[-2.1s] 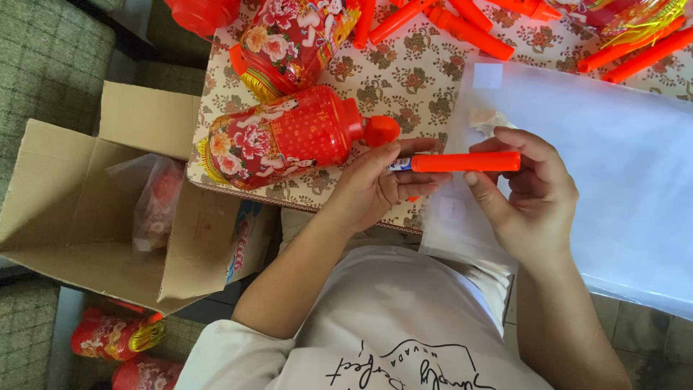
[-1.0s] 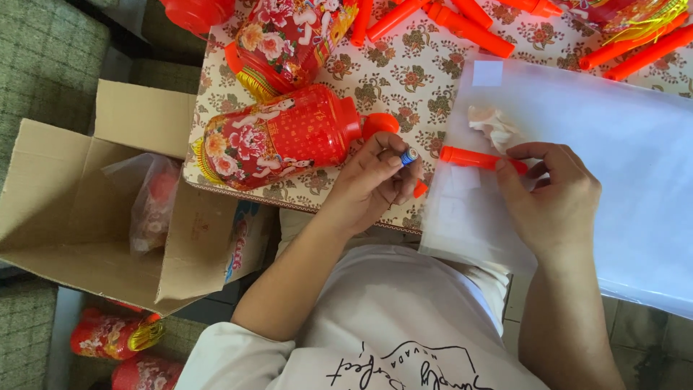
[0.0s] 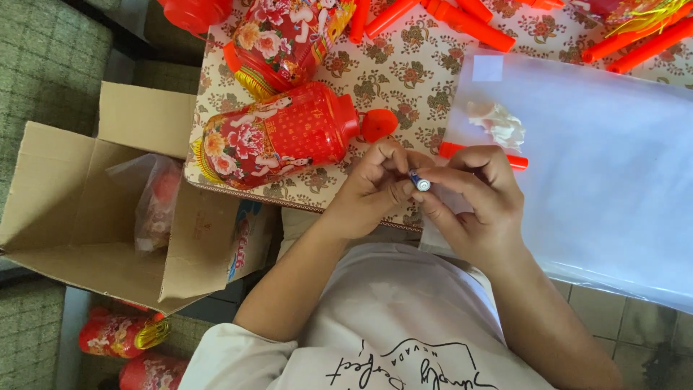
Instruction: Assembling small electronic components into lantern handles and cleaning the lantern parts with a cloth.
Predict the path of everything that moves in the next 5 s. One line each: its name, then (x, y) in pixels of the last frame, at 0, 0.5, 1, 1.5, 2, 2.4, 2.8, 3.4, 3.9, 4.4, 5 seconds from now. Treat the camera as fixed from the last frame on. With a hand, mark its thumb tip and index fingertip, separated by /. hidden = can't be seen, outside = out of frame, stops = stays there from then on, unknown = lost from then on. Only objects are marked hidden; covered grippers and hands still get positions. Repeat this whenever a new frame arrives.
red tube lantern handle: (483, 157) (483, 157) (483, 157) (483, 157) (483, 157) (483, 157) (483, 157) (472, 156) (464, 172) stops
blue battery: (419, 181) (414, 174) (420, 189) (425, 181) (434, 101) (432, 87) (429, 86) (426, 91) stops
small red handle cap: (413, 189) (413, 189) (413, 189) (413, 189) (413, 189) (408, 177) (409, 180) (415, 178) (411, 164) stops
left hand: (418, 183)/(405, 170) (417, 185)/(401, 154) (426, 203)/(419, 176) (428, 195)/(422, 171) (406, 169)/(417, 155) (396, 178)/(421, 156) (399, 185)/(421, 165) (413, 184)/(420, 173) (409, 172)/(413, 154) (413, 174)/(420, 155) (414, 171)/(425, 153)
right hand: (421, 184)/(426, 168) (424, 183)/(433, 169) (422, 187)/(428, 179) (427, 186)/(421, 163) (443, 95)/(444, 84) (429, 87)/(428, 77) (425, 91)/(427, 74) (474, 168)/(482, 145) (462, 183)/(470, 163) (462, 181)/(469, 167) (463, 186)/(470, 169)

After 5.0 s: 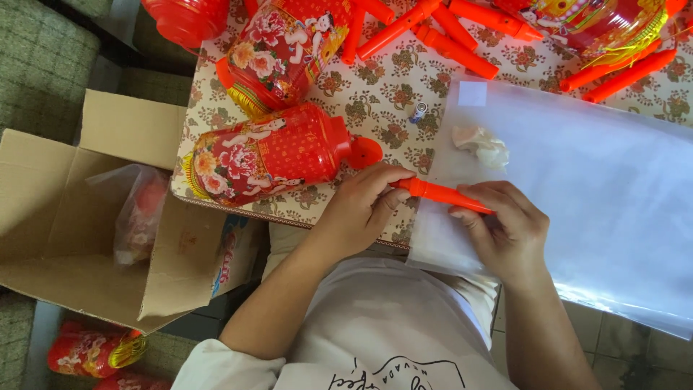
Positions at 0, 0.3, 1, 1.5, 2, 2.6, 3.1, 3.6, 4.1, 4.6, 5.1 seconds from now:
red tube lantern handle: (452, 196) (450, 199) (453, 203) (452, 202) (450, 201) (452, 201) (451, 201) (451, 199) (448, 195) (449, 197) (459, 180)
left hand: (405, 191)/(416, 174) (403, 194)/(413, 179) (400, 195)/(410, 182) (398, 196)/(409, 181) (395, 196)/(407, 181) (396, 196)/(406, 181) (396, 196)/(405, 181) (395, 195)/(405, 180) (394, 191)/(403, 177) (396, 191)/(403, 181) (398, 182)/(406, 170)
right hand: (452, 206)/(459, 190) (451, 205)/(455, 193) (445, 210)/(465, 191) (446, 209)/(459, 195) (449, 210)/(460, 198) (447, 209)/(462, 193) (444, 208)/(458, 192) (445, 207)/(459, 193) (454, 201)/(458, 193) (454, 203)/(460, 192) (466, 185)/(467, 167)

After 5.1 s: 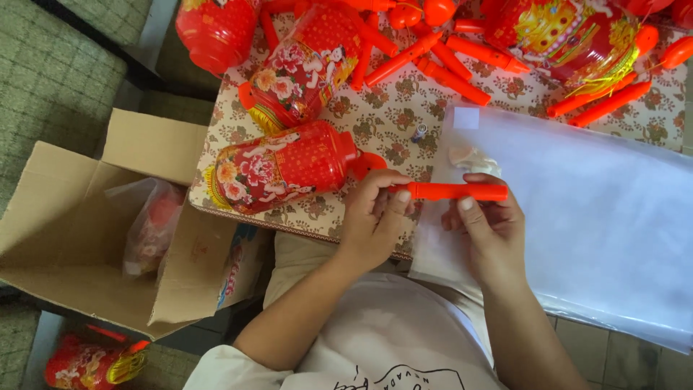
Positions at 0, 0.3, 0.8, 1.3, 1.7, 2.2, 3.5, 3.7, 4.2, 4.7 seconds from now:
red tube lantern handle: (457, 192) (439, 199) (441, 198) (439, 205) (441, 202) (439, 201) (439, 199) (439, 199) (434, 203) (433, 201)
left hand: (402, 192)/(409, 182) (386, 186)/(394, 177) (391, 189)/(398, 183) (390, 191)/(399, 186) (390, 191)/(399, 189) (391, 189)/(400, 188) (388, 189)/(398, 190) stops
right hand: (464, 197)/(464, 182) (437, 207)/(445, 193) (441, 203)/(441, 195) (428, 215)/(441, 197) (432, 209)/(445, 189) (435, 205)/(442, 195) (437, 199)/(446, 192) (435, 196)/(445, 190) (440, 214)/(439, 196) (439, 206)/(439, 197)

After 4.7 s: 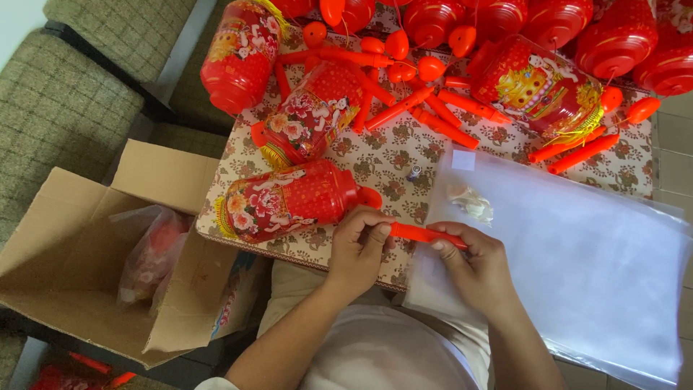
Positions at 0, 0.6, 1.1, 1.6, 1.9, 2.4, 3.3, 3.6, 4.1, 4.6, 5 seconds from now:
red tube lantern handle: (428, 236) (431, 237) (435, 228) (429, 218) (428, 224) (415, 223) (426, 225) (415, 233) (426, 237) (422, 233) (418, 231)
crumpled white cloth: (470, 203) (470, 203) (470, 203) (465, 201) (415, 229) (434, 216) (449, 221) (420, 223) (435, 234) (432, 232) (427, 229)
left hand: (385, 221)/(393, 224) (385, 224)/(396, 226) (399, 230)/(406, 216) (395, 226)/(398, 212) (404, 230)/(407, 218) (396, 229)/(392, 209) (397, 230)/(395, 218) (401, 235)/(402, 223) (402, 236)/(403, 225) (397, 231)/(399, 220) (395, 231)/(396, 217)
right hand: (434, 241)/(434, 232) (431, 243)/(434, 232) (441, 235)/(442, 216) (473, 214)/(479, 203) (427, 237)/(427, 226) (437, 223)/(436, 209) (450, 226)/(445, 210) (422, 227)/(425, 224) (422, 251)/(431, 224) (420, 244)/(423, 222) (425, 244)/(424, 224)

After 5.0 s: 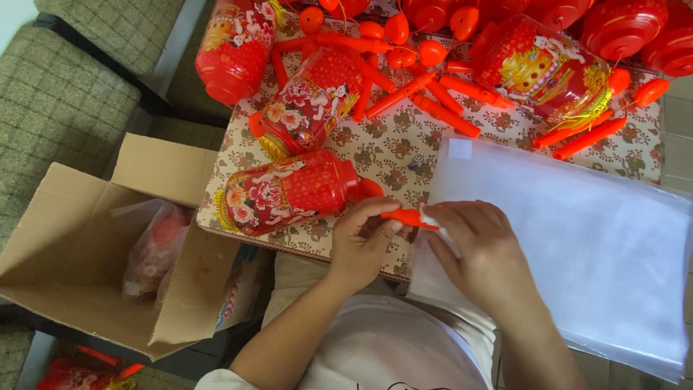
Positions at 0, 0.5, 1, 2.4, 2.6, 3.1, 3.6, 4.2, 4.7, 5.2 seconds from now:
red tube lantern handle: (419, 220) (403, 218) (424, 221) (445, 191) (435, 191) (441, 192) (433, 193) (440, 196) (442, 198) (437, 193)
crumpled white cloth: (428, 218) (415, 217) (454, 222) (412, 207) (437, 187) (423, 201) (445, 186) (475, 189) (431, 221) (447, 202)
left hand: (395, 220)/(396, 207) (397, 219)/(399, 207) (398, 220)/(401, 204) (399, 225)/(398, 208) (401, 227)/(400, 209) (402, 225)/(399, 206) (401, 223)/(400, 207) (391, 219)/(404, 204) (399, 221)/(413, 210) (402, 226)/(409, 203)
right hand: (426, 233)/(424, 213) (431, 238)/(417, 211) (451, 234)/(447, 212) (417, 229)/(405, 224) (439, 208)/(428, 202) (426, 220)/(417, 218) (446, 208)/(432, 200) (477, 190)/(474, 177) (435, 209)/(431, 200) (453, 191)/(453, 186)

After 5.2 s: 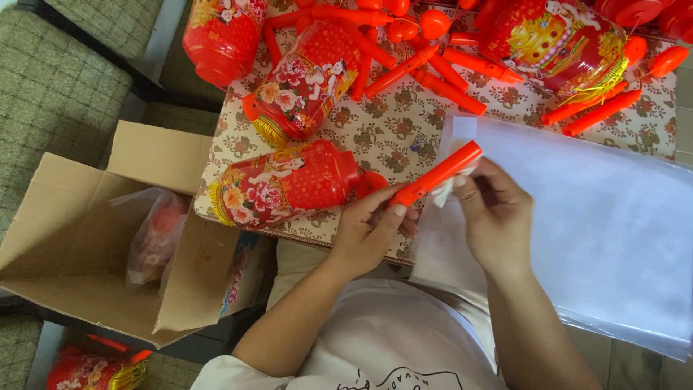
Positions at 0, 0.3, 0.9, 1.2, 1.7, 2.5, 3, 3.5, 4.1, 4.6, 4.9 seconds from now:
red tube lantern handle: (439, 174) (431, 166) (434, 163) (435, 168) (435, 177) (431, 194) (433, 202) (400, 199) (432, 201) (439, 193) (439, 196)
crumpled white cloth: (449, 184) (422, 193) (429, 182) (432, 178) (470, 154) (442, 177) (448, 194) (414, 192) (470, 199) (486, 175) (484, 180)
left hand: (402, 210)/(409, 186) (396, 204)/(409, 187) (395, 202)/(403, 182) (393, 204)/(402, 191) (400, 211)/(406, 192) (402, 206)/(408, 185) (392, 201)/(403, 189) (396, 202)/(391, 184) (393, 202)/(393, 185) (404, 209)/(410, 191) (404, 212)/(411, 194)
right hand: (455, 172)/(456, 167) (418, 201)/(424, 195) (428, 193)/(433, 187) (431, 192)/(427, 189) (468, 167)/(462, 164) (459, 179)/(450, 171) (440, 208)/(431, 188) (418, 214)/(417, 206) (469, 210)/(464, 196) (478, 189)/(489, 183) (483, 185)/(484, 187)

